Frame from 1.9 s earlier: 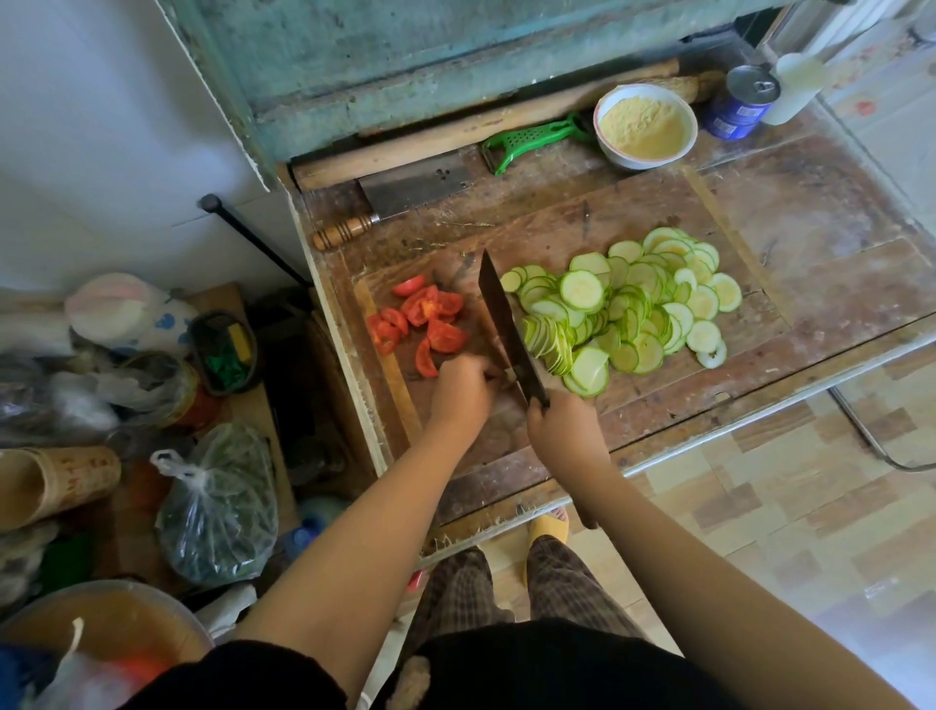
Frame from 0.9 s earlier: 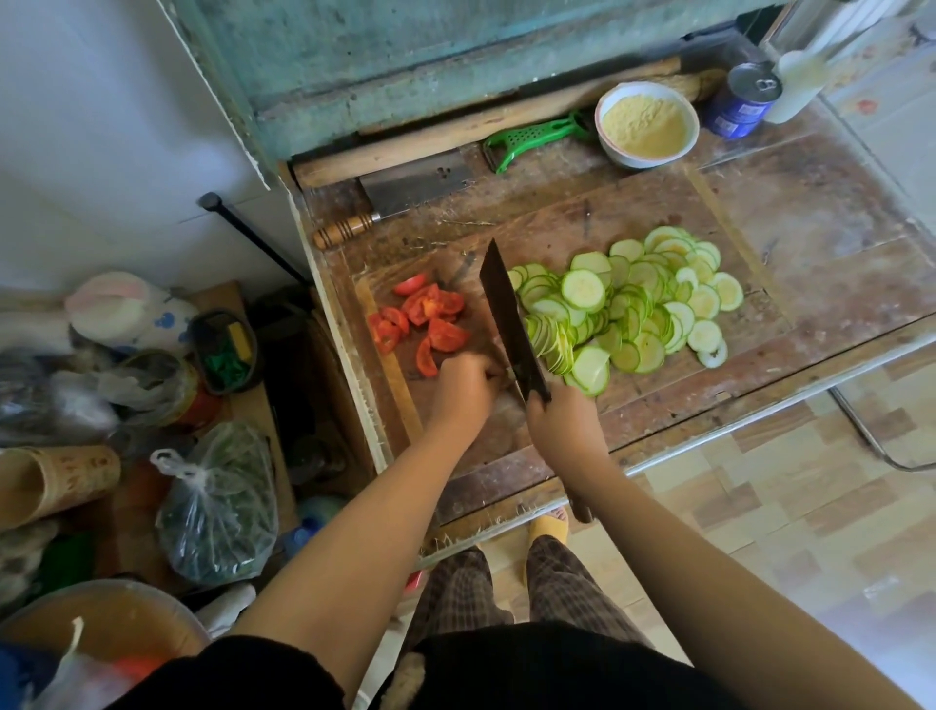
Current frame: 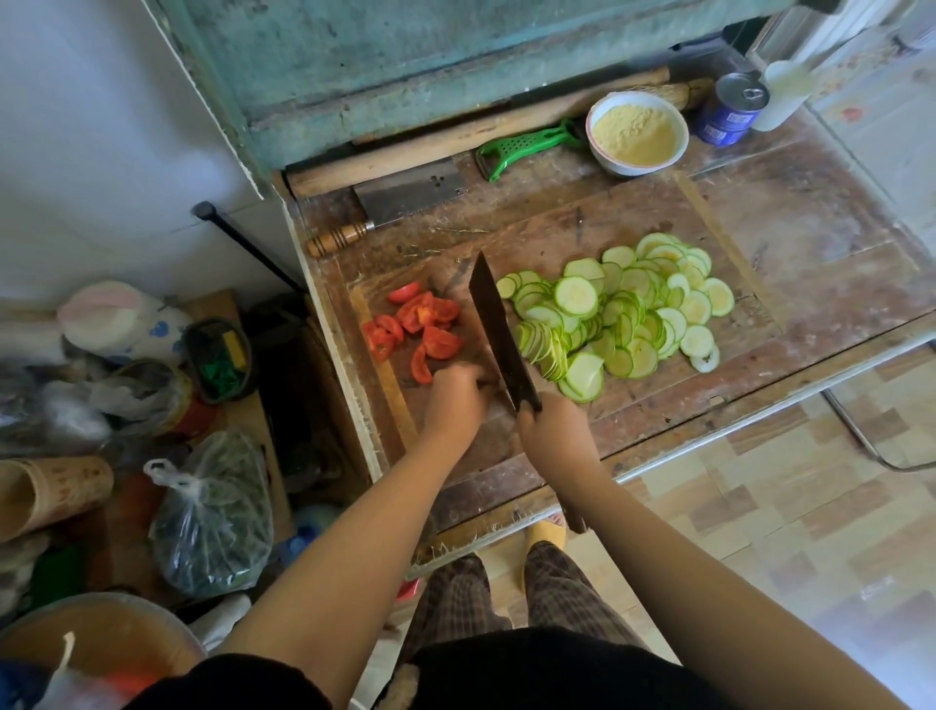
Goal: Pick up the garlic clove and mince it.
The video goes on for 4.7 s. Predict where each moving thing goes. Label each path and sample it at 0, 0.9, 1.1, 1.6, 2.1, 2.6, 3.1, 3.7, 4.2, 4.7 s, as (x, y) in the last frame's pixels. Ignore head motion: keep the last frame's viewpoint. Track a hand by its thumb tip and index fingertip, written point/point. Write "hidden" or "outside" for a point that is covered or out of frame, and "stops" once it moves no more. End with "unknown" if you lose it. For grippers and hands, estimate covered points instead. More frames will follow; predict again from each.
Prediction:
large black cleaver with wooden handle: (506, 350) (499, 347) (513, 368) (496, 350) (513, 364) (523, 365) (512, 362) (515, 361) (508, 341) (523, 356)
left hand: (491, 385)/(495, 382) (486, 385)/(494, 380) (489, 386)/(494, 380) (488, 383)/(490, 382) (490, 381)/(494, 382) (500, 381)/(499, 374) (495, 384)/(496, 382) (497, 383)/(494, 384) (497, 385)/(492, 390) (444, 354)/(445, 354)
right hand: (527, 401)/(524, 415) (521, 399)/(517, 407) (531, 418)/(530, 435) (519, 399)/(515, 406) (530, 416)/(529, 436) (531, 418)/(525, 429) (527, 415)/(522, 433) (530, 411)/(524, 420) (522, 392)/(518, 393) (558, 391)/(556, 372)

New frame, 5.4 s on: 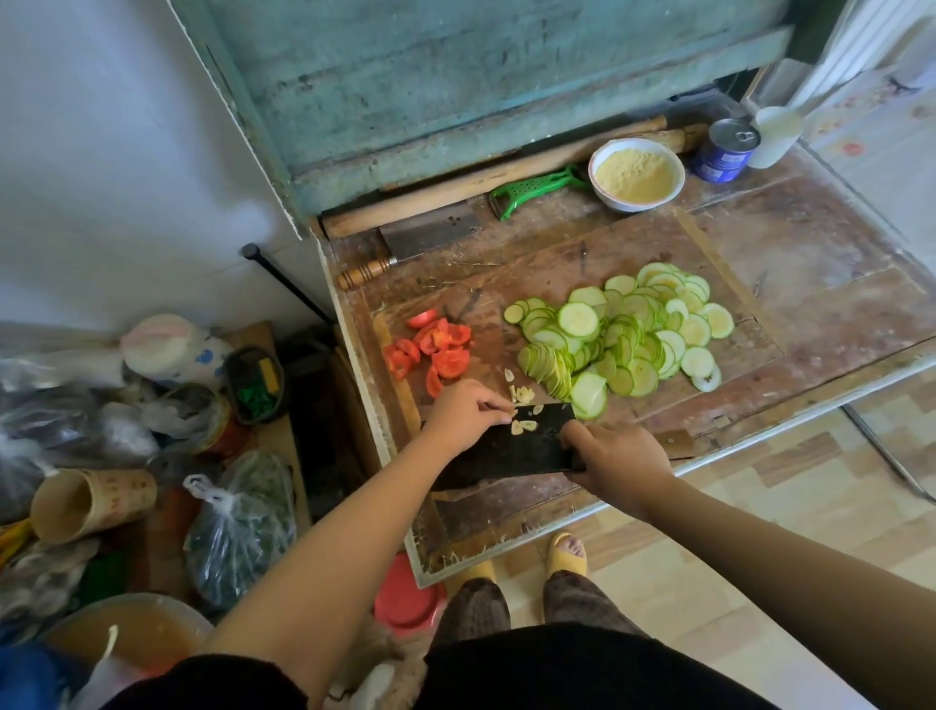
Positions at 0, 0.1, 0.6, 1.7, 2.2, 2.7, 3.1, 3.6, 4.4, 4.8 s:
large black cleaver with wooden handle: (524, 445) (520, 455) (517, 458) (569, 426) (655, 304) (612, 245) (563, 247) (569, 249) stops
left hand: (510, 414)/(512, 403) (508, 414)/(509, 404) (519, 417)/(493, 396) (481, 342)/(495, 345) (547, 302)/(553, 292) (566, 243)/(545, 230) (531, 265)/(509, 253) (537, 268)/(515, 257) (505, 395)/(512, 369) (494, 424)/(506, 400)
right hand: (569, 473)/(573, 442) (566, 477)/(569, 447) (566, 479)/(568, 445) (626, 472)/(631, 444) (670, 348)/(692, 317) (661, 263)/(644, 234) (611, 258)/(592, 235) (613, 257)/(592, 235) (525, 407)/(516, 403) (522, 432)/(508, 400)

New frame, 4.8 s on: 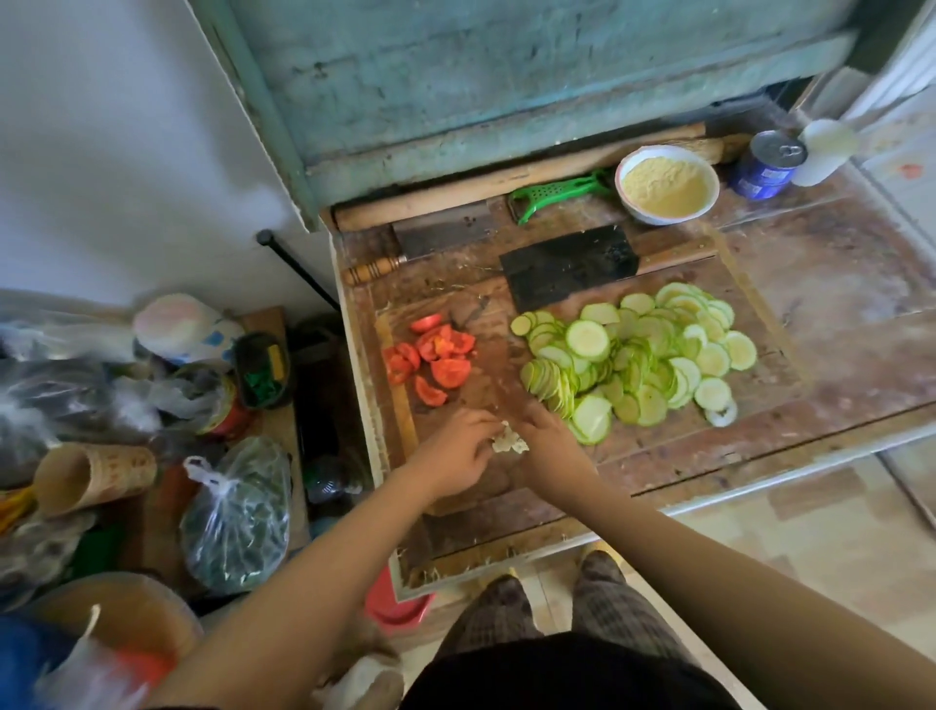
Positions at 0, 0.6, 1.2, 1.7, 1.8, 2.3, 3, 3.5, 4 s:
left hand: (487, 441)/(502, 417) (490, 446)/(497, 413) (509, 409)/(508, 393) (559, 317)/(537, 308) (561, 320)/(542, 317) (615, 321)/(589, 307) (725, 421)/(723, 388) (716, 391)/(714, 366) (662, 337)/(651, 311)
right hand: (515, 453)/(504, 416) (513, 442)/(500, 411) (525, 400)/(518, 378) (583, 308)/(580, 297) (588, 313)/(584, 301) (638, 312)/(636, 294) (736, 398)/(733, 388) (742, 362)/(739, 336) (727, 335)/(719, 311)

